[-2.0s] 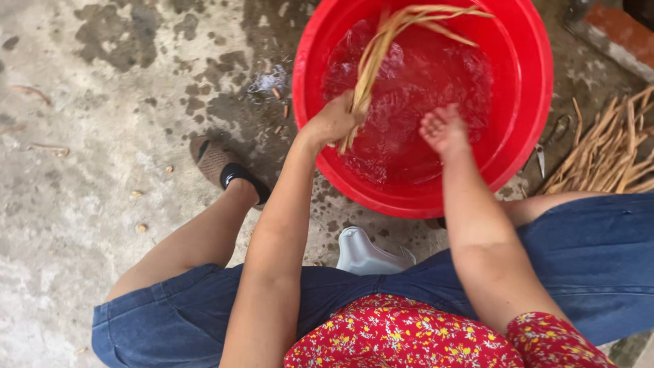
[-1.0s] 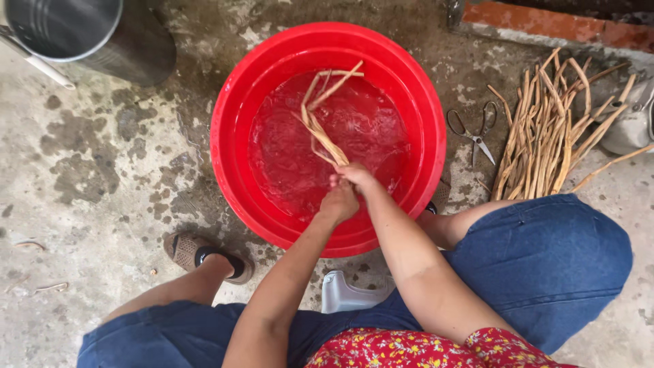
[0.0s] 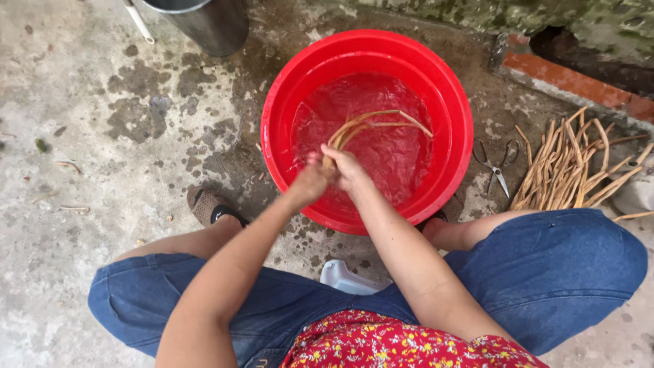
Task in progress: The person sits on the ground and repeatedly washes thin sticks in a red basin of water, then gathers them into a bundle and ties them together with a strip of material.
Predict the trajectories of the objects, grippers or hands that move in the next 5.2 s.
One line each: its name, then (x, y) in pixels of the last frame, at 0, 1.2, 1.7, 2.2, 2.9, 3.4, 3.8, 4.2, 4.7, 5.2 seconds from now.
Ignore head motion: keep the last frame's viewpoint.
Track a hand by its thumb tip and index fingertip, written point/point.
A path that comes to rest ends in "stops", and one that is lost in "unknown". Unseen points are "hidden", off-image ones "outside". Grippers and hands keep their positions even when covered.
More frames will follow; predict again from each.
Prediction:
small bunch of thin tan sticks: (353, 125) (342, 138) (296, 113) (365, 162) (312, 114) (344, 120) (337, 101) (322, 100) (344, 118) (385, 148)
left hand: (330, 169)/(328, 179) (342, 194)/(333, 202) (285, 160)/(294, 160) (346, 200)/(338, 210) (318, 163)/(317, 178) (320, 156)/(322, 161) (316, 161)/(318, 162) (303, 163)/(302, 164) (370, 184)/(362, 180) (357, 163)/(350, 162)
right hand: (330, 145)/(324, 151) (336, 148)/(336, 152) (404, 150)/(388, 163) (365, 146)/(361, 147) (305, 137)/(301, 140) (410, 133)/(397, 134) (351, 154)/(349, 152) (374, 162)/(384, 164) (358, 156)/(353, 160) (424, 138)/(412, 135)

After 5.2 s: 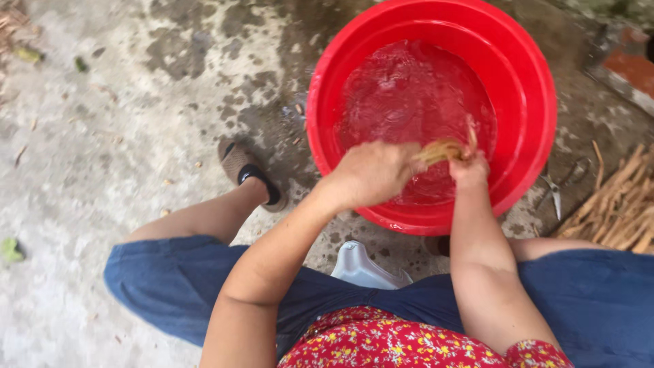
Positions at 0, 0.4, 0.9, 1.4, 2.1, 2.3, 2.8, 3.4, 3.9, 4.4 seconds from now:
small bunch of thin tan sticks: (441, 151) (437, 125) (396, 92) (416, 121) (398, 112) (403, 117) (382, 123) (420, 145) (439, 153) (463, 151)
left hand: (417, 166)/(407, 164) (395, 181)/(395, 179) (365, 164)/(360, 165) (404, 180)/(394, 178) (349, 160)/(347, 159) (349, 163)/(345, 161) (384, 185)/(380, 185) (351, 158)/(351, 154) (381, 189)/(375, 182) (401, 176)/(404, 170)
right hand: (482, 145)/(469, 141) (418, 183)/(417, 182) (393, 156)/(405, 160) (417, 137)/(411, 138) (354, 145)/(367, 138) (384, 157)/(397, 156) (376, 157)/(375, 153) (442, 158)/(441, 160) (387, 164)/(376, 173) (447, 151)/(449, 150)

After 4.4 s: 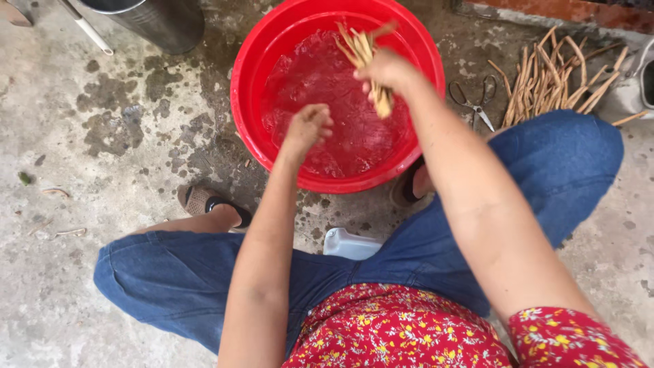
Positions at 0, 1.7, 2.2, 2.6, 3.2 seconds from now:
small bunch of thin tan sticks: (370, 66) (581, 164) (527, 158) hidden hidden
red plastic basin: (338, 90) (311, 98) (306, 101) (302, 105) (288, 107)
left hand: (328, 107)/(332, 105) (418, 176)/(422, 132) (407, 172)/(413, 129) (389, 186)/(400, 141) (329, 214)/(355, 177)
right hand: (357, 72)/(360, 72) (558, 140)/(565, 137) (506, 186)/(539, 185) (503, 186)/(542, 186) (440, 140)/(439, 144)

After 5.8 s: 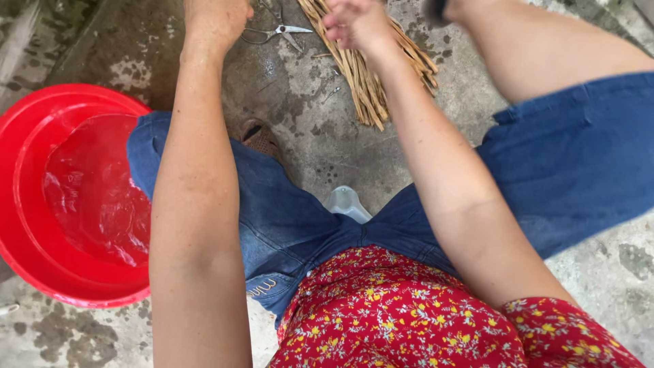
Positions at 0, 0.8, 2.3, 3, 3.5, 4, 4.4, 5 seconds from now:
large bundle of thin tan sticks: (363, 56) (363, 56) (372, 33) (367, 38) (360, 41) (365, 51) (359, 52) (352, 54)
single tan stick: hidden hidden hidden hidden (384, 39) (472, 25) (415, 36) (389, 32)
right hand: (340, 15)/(333, 13) (404, 79)/(402, 76) unknown

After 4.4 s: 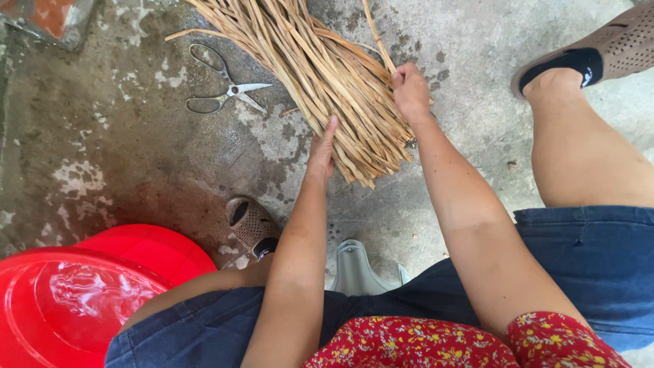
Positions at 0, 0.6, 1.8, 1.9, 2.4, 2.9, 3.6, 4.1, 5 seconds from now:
large bundle of thin tan sticks: (312, 72) (305, 77) (302, 85) (303, 83) (305, 85) (306, 87) (304, 94) (298, 103) (309, 103)
thin tan tying strip: (366, 47) (366, 47) (370, 71) (373, 67) (387, 57) (398, 49) (380, 68) (370, 83) (360, 89)
single tan stick: (376, 36) (342, 48) hidden hidden hidden hidden hidden hidden hidden
left hand: (334, 119)/(333, 120) (314, 124)/(314, 129) (308, 127)/(299, 136) (308, 126)/(298, 137) (307, 127)/(304, 131) (290, 122)/(310, 125) (282, 125)/(313, 121) (299, 136)/(319, 132) (312, 137)/(325, 135)
right hand: (395, 73)/(399, 74) (369, 109)/(363, 108) (394, 75)/(392, 70) (401, 68)/(397, 59) (476, 21)/(475, 19) (367, 100)/(370, 102) (346, 121)/(340, 126) (342, 133)/(343, 143) (350, 131)/(355, 130)

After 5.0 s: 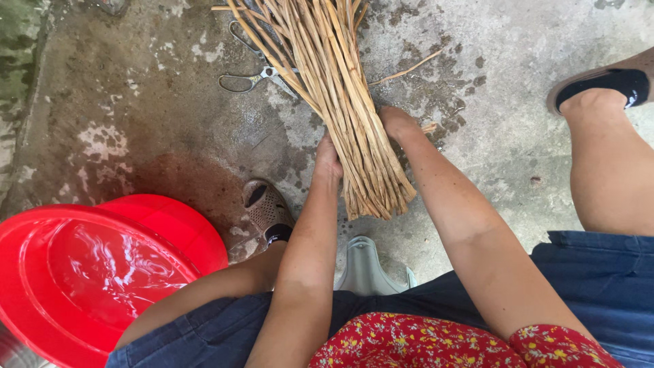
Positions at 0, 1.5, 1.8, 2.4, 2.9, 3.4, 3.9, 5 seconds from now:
large bundle of thin tan sticks: (335, 87) (354, 72) (356, 73) (369, 75) (376, 152) (343, 183) (361, 154) (378, 138)
thin tan tying strip: (393, 77) (372, 88) (374, 99) (397, 78) (456, 141) (390, 128) (355, 144) (378, 120)
left hand: (335, 124)/(349, 122) (364, 105)/(362, 99) (378, 106)/(373, 101) (390, 115)/(419, 38) (416, 182)/(438, 108) (373, 150)/(357, 134) (355, 114)/(344, 102) (375, 108)/(366, 84)
right hand: (376, 120)/(381, 119) (380, 96)/(379, 93) (378, 101)/(376, 91) (399, 82)/(396, 76) (493, 127)/(487, 121) (421, 134)/(412, 127) (377, 152)/(341, 111) (391, 96)/(401, 93)

